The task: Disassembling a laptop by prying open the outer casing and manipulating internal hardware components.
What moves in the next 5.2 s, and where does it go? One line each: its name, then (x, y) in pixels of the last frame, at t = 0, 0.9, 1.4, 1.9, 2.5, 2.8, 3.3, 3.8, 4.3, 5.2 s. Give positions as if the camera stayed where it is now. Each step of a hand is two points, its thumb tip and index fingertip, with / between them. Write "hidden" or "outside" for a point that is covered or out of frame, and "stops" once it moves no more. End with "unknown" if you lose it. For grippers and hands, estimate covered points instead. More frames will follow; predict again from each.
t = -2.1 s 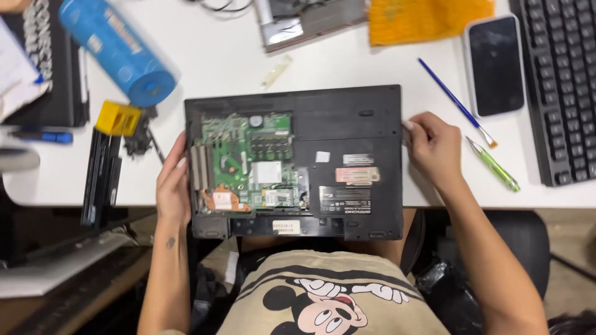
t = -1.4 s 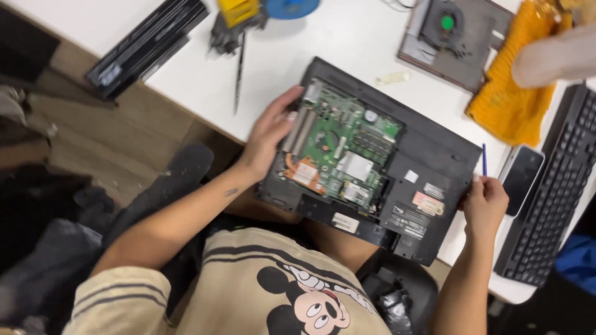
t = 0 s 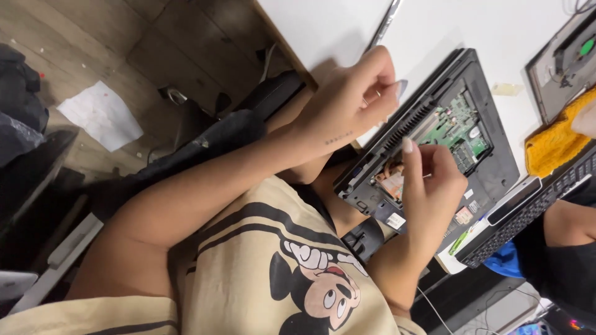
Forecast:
black laptop with exposed motherboard: (445, 149) (445, 149) (435, 160) (432, 161) (420, 178) (418, 179) (417, 180) (422, 185) (424, 194) (415, 195)
small white plastic pry pick: (401, 88) (399, 108) hidden hidden hidden hidden hidden (408, 127) (404, 129) (346, 200)
left hand: (400, 90)/(381, 95) (393, 105)/(378, 107) (389, 127)/(371, 134) (342, 150)/(317, 164) (370, 137)/(351, 143) (377, 134)/(360, 141) (384, 126)/(366, 139) (412, 120)/(406, 114) (407, 122)/(401, 126) (354, 193)/(329, 194)
right hand: (408, 141)/(410, 166) (415, 123)/(416, 157) (335, 208)/(378, 181) (346, 197)/(381, 185) (332, 230)/(357, 215) (330, 234)/(352, 219) (330, 242)/(348, 225) (335, 244)/(350, 225) (410, 253)/(382, 247) (449, 245)/(450, 230)

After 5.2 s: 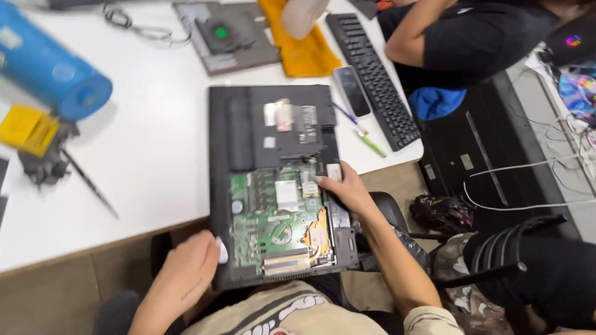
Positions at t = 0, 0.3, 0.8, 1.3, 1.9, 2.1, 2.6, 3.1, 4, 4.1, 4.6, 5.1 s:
black laptop with exposed motherboard: (277, 181) (266, 171) (254, 172) (248, 162) (256, 151) (256, 151) (256, 151) (256, 151) (256, 151) (256, 151) (259, 156) (251, 150)
small white plastic pry pick: (222, 250) (253, 265) (313, 254) (323, 227) (323, 211) (323, 204) (326, 206) (324, 204) (270, 246) (273, 233) (269, 212) (271, 212)
left hand: (217, 242)/(208, 262) (252, 258)/(245, 273) (314, 247)/(317, 246) (323, 218)/(322, 229) (327, 203)/(327, 194) (321, 197)/(319, 206) (325, 199)/(324, 211) (323, 200)/(323, 207) (268, 244)/(270, 242) (265, 238)/(265, 230) (220, 221)/(214, 199) (258, 214)/(275, 185)
right hand: (316, 178)/(320, 166) (300, 148)/(313, 148) (255, 135)/(271, 121) (235, 123)/(243, 104) (334, 82)/(314, 89) (418, 225)/(424, 235) unknown

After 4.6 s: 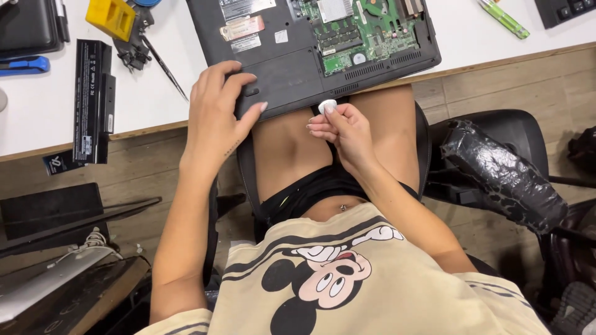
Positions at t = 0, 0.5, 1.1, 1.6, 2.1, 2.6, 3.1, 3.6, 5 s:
small white plastic pry pick: (327, 106) (328, 106) (330, 104) (338, 101) (351, 94) (349, 96) (343, 100) (321, 113) (302, 118)
left hand: (262, 104)/(254, 78) (314, 107)/(332, 71) (314, 105)/(326, 73) (318, 105)/(327, 75) (320, 103)/(326, 77) (322, 104)/(330, 74) (318, 100)/(323, 76) (238, 76)/(217, 57) (245, 71)/(212, 34)
right hand: (328, 107)/(330, 115) (329, 105)/(325, 112) (330, 100)/(330, 109) (338, 98)/(338, 104) (354, 89)/(350, 96) (353, 90)/(352, 96) (342, 96)/(335, 106) (319, 111)/(314, 121) (298, 119)/(299, 134)

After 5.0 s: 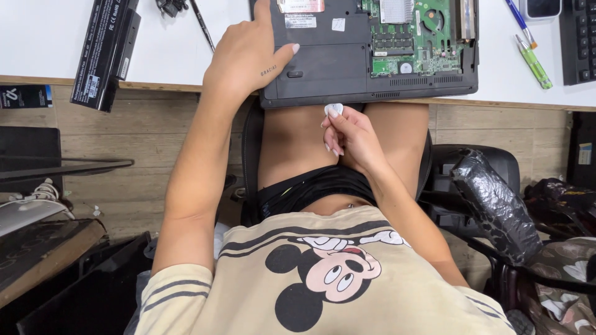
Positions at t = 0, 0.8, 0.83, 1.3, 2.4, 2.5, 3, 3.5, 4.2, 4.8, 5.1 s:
black laptop with exposed motherboard: (365, 20) (374, 35) (374, 35) (374, 37) (378, 34) (379, 32) (377, 25) (380, 23) stops
small white plastic pry pick: (333, 110) (323, 124) (320, 126) (316, 126) (316, 124) (317, 123) (314, 120) (330, 117) (339, 116) (362, 111) (393, 106)
left hand: (291, 47)/outside (306, 60)/(283, 18) (307, 61)/(284, 18) (309, 63)/(285, 31) (301, 123)/(326, 62) (303, 131)/(331, 65) (308, 127)/(316, 90) (307, 122)/(315, 105) (326, 118)/(326, 96) (327, 111)/(327, 108) (329, 112)/(327, 109)
right hand: (329, 110)/(326, 125) (320, 124)/(315, 139) (317, 126)/(311, 141) (313, 125)/(308, 141) (313, 125)/(308, 140) (313, 124)/(307, 140) (315, 124)/(305, 134) (328, 120)/(319, 130) (338, 119)/(327, 127) (362, 115)/(351, 121) (392, 108)/(378, 115)

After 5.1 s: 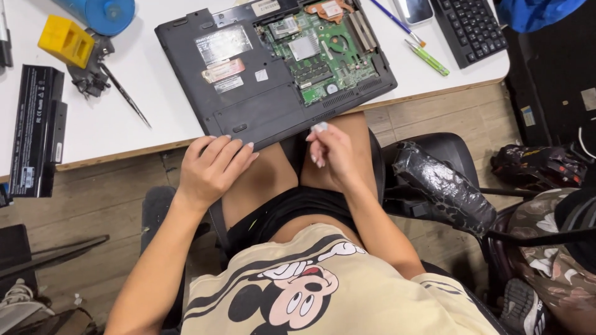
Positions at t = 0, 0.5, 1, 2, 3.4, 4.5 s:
small white plastic pry pick: (319, 128) (339, 117) (343, 118) (359, 110) (392, 94) (381, 98)
right hand: (318, 129)/(309, 138) (336, 120)/(328, 128) (340, 120)/(333, 129) (359, 109)/(353, 119) (392, 92)/(386, 104) (377, 94)/(370, 106)

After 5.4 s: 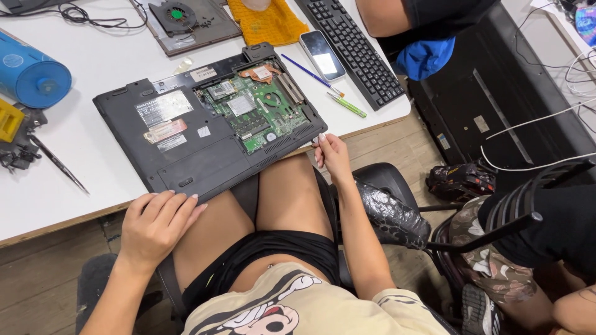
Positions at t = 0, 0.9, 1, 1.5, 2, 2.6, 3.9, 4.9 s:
black laptop with exposed motherboard: (214, 123) (213, 123) (214, 122) (212, 124) (212, 125) (213, 124) (209, 125) (188, 136)
small white plastic pry pick: (319, 139) (319, 138) (319, 139) (286, 159) (259, 177) (220, 196) (216, 201) (189, 214)
left hand: (199, 205)/(193, 200) (200, 204)/(192, 199) (200, 204)/(192, 199) (200, 203)/(193, 198) (201, 204)/(192, 198) (202, 206)/(194, 199) (201, 200)/(192, 197) (128, 188)/(137, 186)
right hand: (320, 134)/(313, 142) (321, 134)/(314, 142) (320, 134)/(314, 142) (289, 155)/(282, 164) (261, 174)/(255, 184) (222, 198)/(219, 207) (218, 199)/(211, 209) (182, 214)/(186, 229)

